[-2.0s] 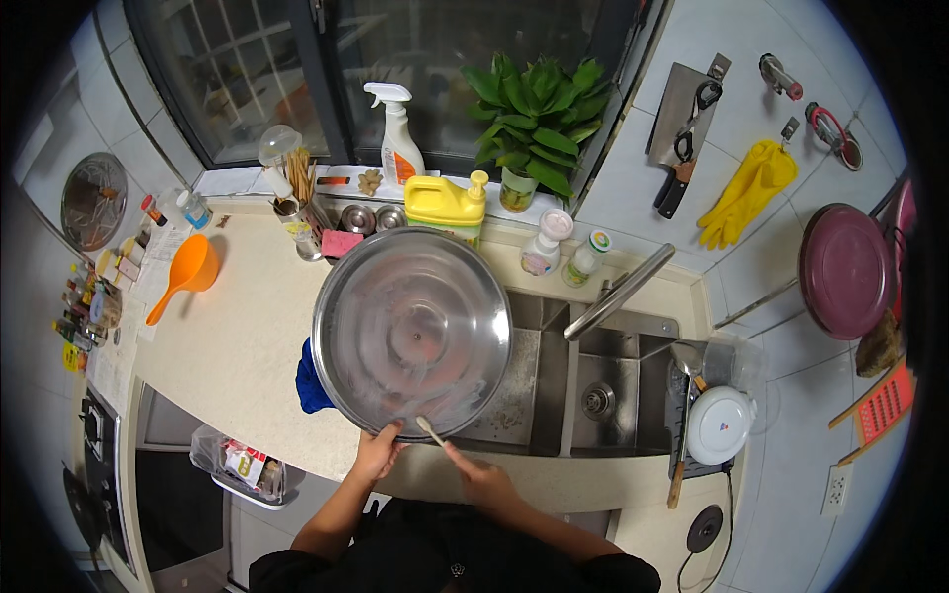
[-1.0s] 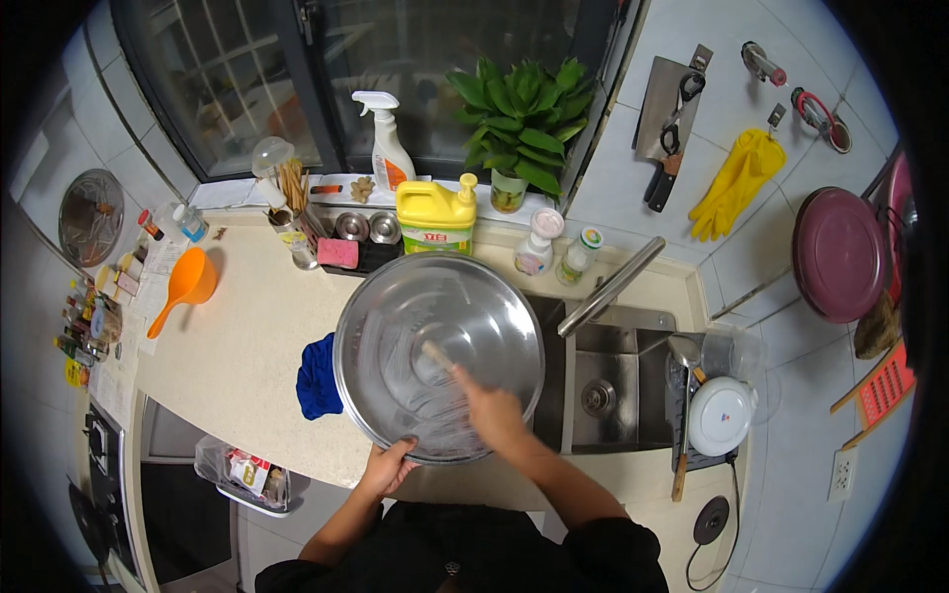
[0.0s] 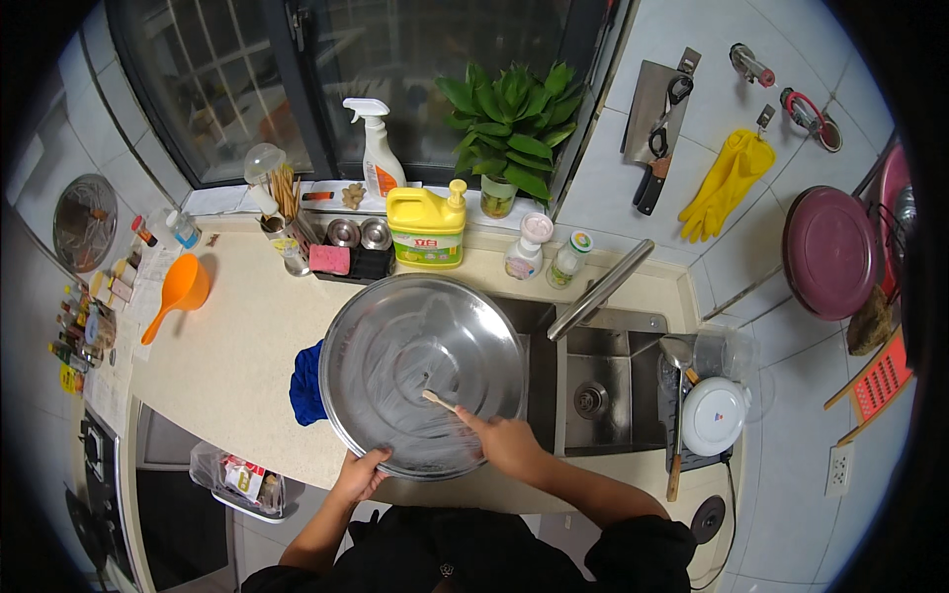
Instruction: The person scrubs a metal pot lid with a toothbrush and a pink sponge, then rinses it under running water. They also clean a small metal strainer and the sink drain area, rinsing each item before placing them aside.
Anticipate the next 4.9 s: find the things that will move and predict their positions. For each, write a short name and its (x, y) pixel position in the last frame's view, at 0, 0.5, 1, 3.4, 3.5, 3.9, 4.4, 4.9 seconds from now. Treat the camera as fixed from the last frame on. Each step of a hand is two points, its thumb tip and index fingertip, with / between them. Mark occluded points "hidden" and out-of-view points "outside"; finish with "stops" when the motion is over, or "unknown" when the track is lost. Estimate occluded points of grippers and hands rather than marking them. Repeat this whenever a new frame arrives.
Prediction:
round metal pot lid: (423, 375) (415, 371) (401, 370) (401, 362) (404, 365) (405, 371) (377, 350) (378, 339)
toothbrush: (449, 406) (482, 380) (487, 394) (498, 380) (496, 379) (515, 379) (462, 410) (421, 449)
left hand: (385, 450)/(383, 434) (369, 444)/(367, 429) (361, 447)/(358, 433) (356, 440)/(350, 424) (353, 440)/(348, 423) (328, 419)/(337, 407) (386, 439)/(387, 425) (386, 436)/(382, 420)
right hand: (482, 428)/(466, 399) (498, 407)/(486, 382) (512, 424)/(496, 392) (518, 409)/(511, 382) (515, 406)/(511, 380) (491, 405)/(490, 407) (479, 432)/(476, 412) (465, 462)/(448, 437)

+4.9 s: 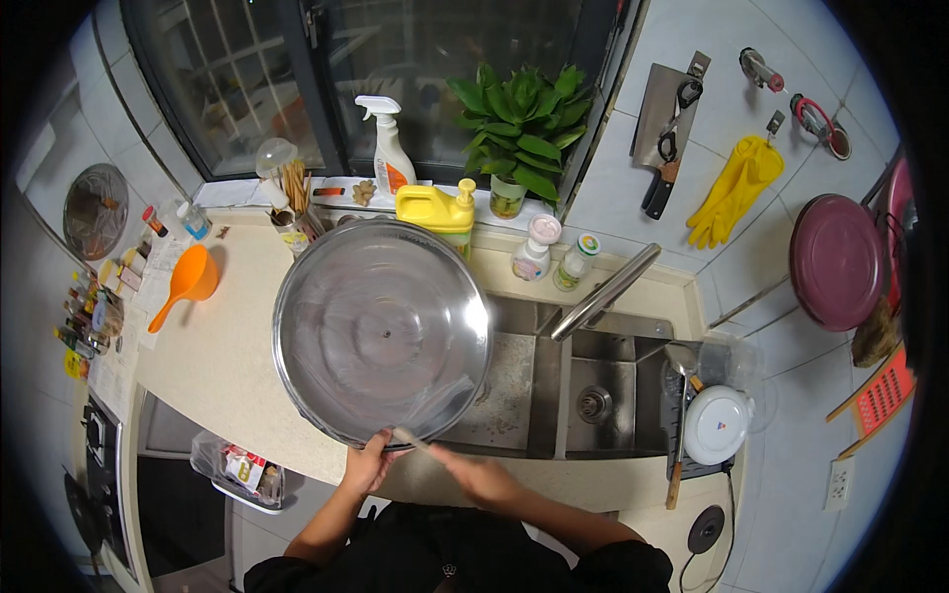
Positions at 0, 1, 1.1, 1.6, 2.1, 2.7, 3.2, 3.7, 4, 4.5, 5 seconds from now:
round metal pot lid: (383, 334) (400, 357) (400, 359) (396, 369) (380, 364) (368, 356) (363, 353) (356, 348) (374, 361) (370, 383) (361, 368)
toothbrush: (421, 445) (495, 367) (450, 428) (471, 392) (443, 452) (471, 424) (441, 447) (441, 443) (495, 342) (479, 351) (454, 427)
left hand: (386, 431)/(383, 415) (370, 442)/(369, 427) (366, 445)/(366, 432) (352, 445)/(352, 433) (347, 450)/(343, 436) (340, 443)/(335, 434) (337, 441)/(331, 426) (338, 442)/(331, 427) (332, 456)/(328, 442) (289, 435)/(290, 426) (289, 414)/(290, 395)
right hand: (464, 460)/(448, 434) (518, 408)/(495, 380) (500, 436)/(471, 413) (499, 413)/(476, 386) (492, 454)/(467, 428) (504, 450)/(484, 420) (481, 475)/(461, 442) (484, 465)/(466, 434) (530, 375)/(507, 342) (512, 393)/(482, 368) (497, 426)/(466, 406)

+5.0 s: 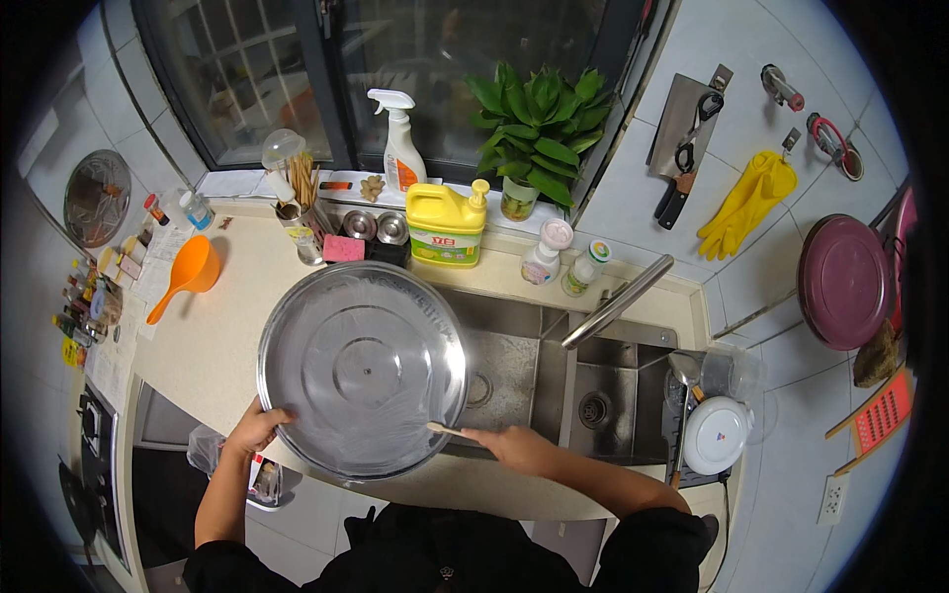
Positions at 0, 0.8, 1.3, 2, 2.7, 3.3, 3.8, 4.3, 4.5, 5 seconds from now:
round metal pot lid: (363, 369) (357, 358) (361, 349) (466, 434) (461, 397) (480, 395) (469, 372) (452, 360) (462, 372) (461, 339)
toothbrush: (457, 431) (458, 424) (446, 436) hidden hidden (452, 358) (436, 354) (541, 338) (504, 309) (426, 433)
left hand: (289, 415)/(291, 396) (282, 402)/(282, 387) (291, 404)/(291, 392) (401, 453)/(439, 442) (400, 437)/(411, 414) (411, 439)/(424, 404) (398, 383)/(417, 385) (366, 359)/(389, 361) (374, 352)/(399, 360) (363, 345)/(396, 339)
right hand: (500, 431)/(469, 410) (501, 441)/(474, 413) (475, 458)/(464, 432) (544, 445)/(538, 455) (537, 479)/(535, 479) (487, 392)/(463, 371) (478, 371)/(460, 350) (548, 350)/(543, 335) (517, 336)/(510, 317) (461, 466)/(444, 437)

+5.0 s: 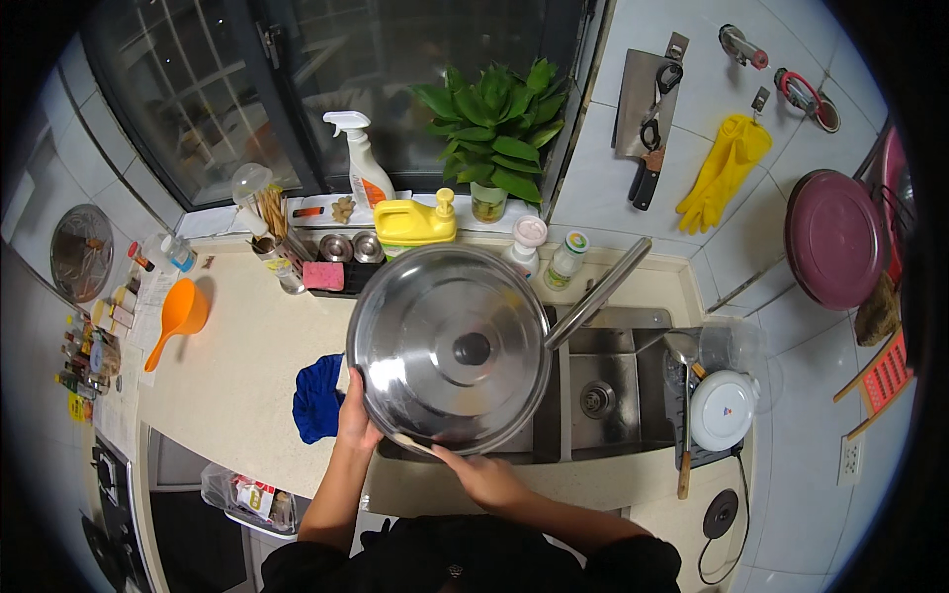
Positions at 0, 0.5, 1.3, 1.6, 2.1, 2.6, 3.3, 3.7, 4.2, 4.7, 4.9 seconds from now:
round metal pot lid: (448, 350) (449, 365) (452, 389) (435, 377) (433, 387) (474, 387) (468, 391) stops
toothbrush: (424, 448) (471, 446) (464, 401) (508, 396) (487, 389) (519, 419) (514, 426) (505, 418) (433, 361) (379, 272) (376, 275)
right hand: (463, 476)/(443, 449) (476, 463)/(479, 466) (465, 431)/(474, 433) (513, 416)/(519, 421) (500, 395)/(508, 406) (525, 432)/(527, 432) (517, 440)/(513, 443) (515, 434)/(498, 432) (450, 382)/(445, 373) (392, 282)/(392, 279) (389, 284)/(391, 279)

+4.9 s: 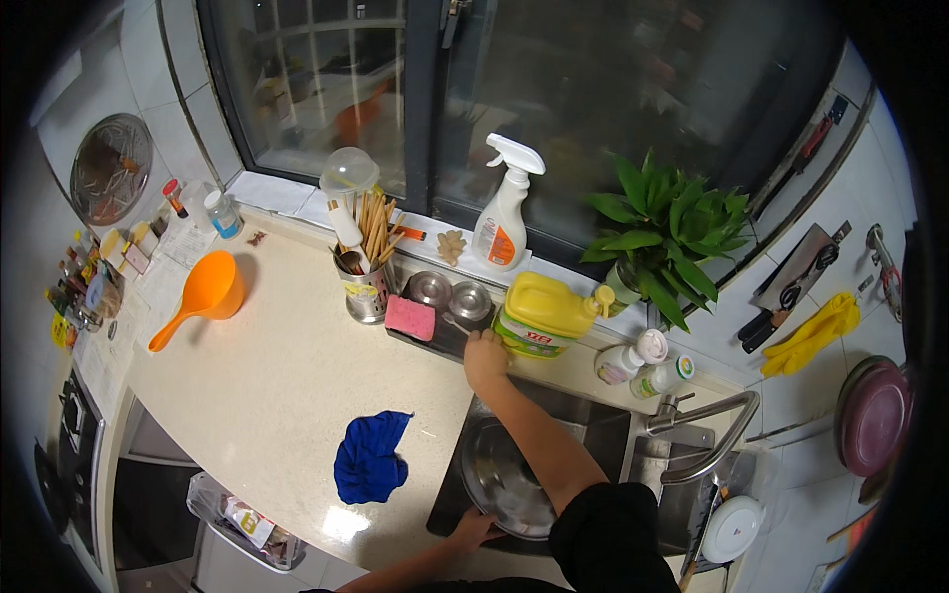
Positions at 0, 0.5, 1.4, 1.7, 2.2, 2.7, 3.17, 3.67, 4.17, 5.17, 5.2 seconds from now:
round metal pot lid: (516, 471) (502, 473) (536, 484) (535, 486) (530, 489) (552, 479) (536, 464) (528, 479) (542, 501) (480, 495) (481, 496)
toothbrush: (461, 329) (467, 335) (480, 348) stops
pink sponge: (411, 319) (398, 310) (486, 481) (486, 491) (565, 423) (491, 550) (540, 564) (503, 580) (584, 455) (590, 433) (587, 432)
left hand: (497, 516)/(498, 505) (505, 513)/(506, 501) (490, 534)/(502, 509) (480, 536)/(494, 507) (465, 542)/(481, 502) (458, 494)/(496, 494) (445, 496)/(476, 485) (464, 548)/(474, 512) (466, 558)/(473, 524) (387, 573)/(394, 566) (390, 576)/(399, 567)
right hand: (474, 344)/(476, 338) (405, 322)/(403, 299) (495, 479)/(485, 467) (504, 479)/(498, 471) (551, 428)/(550, 418) (496, 555)/(493, 540) (537, 563)/(538, 553) (510, 578)/(508, 567) (546, 486)/(544, 468) (579, 435)/(586, 410) (577, 433)/(582, 408)

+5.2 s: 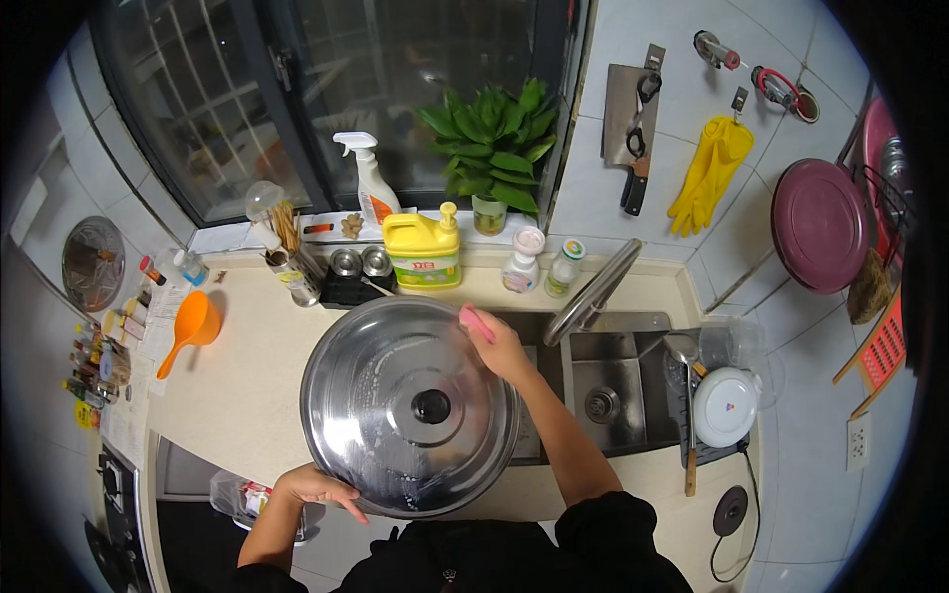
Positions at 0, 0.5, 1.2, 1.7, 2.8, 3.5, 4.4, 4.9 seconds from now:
round metal pot lid: (411, 406) (431, 410) (392, 388) (385, 376) (417, 381) (399, 379) (391, 377) (418, 390)
pink sponge: (474, 323) (421, 303) (495, 410) (485, 386) (405, 388) (414, 392) (440, 365) (426, 294)
left hand: (349, 492)/(358, 484) (380, 496)/(399, 466) (389, 480)/(393, 445) (392, 476)/(394, 441) (423, 483)/(421, 462) (422, 486)/(421, 490) (397, 488)/(399, 471) (406, 499)/(402, 472)
right hand: (474, 330)/(473, 308) (425, 312)/(423, 308) (487, 417)/(488, 412) (479, 415)/(470, 399) (411, 410)/(408, 390) (421, 410)/(416, 392) (460, 377)/(446, 365) (436, 321)/(419, 308)

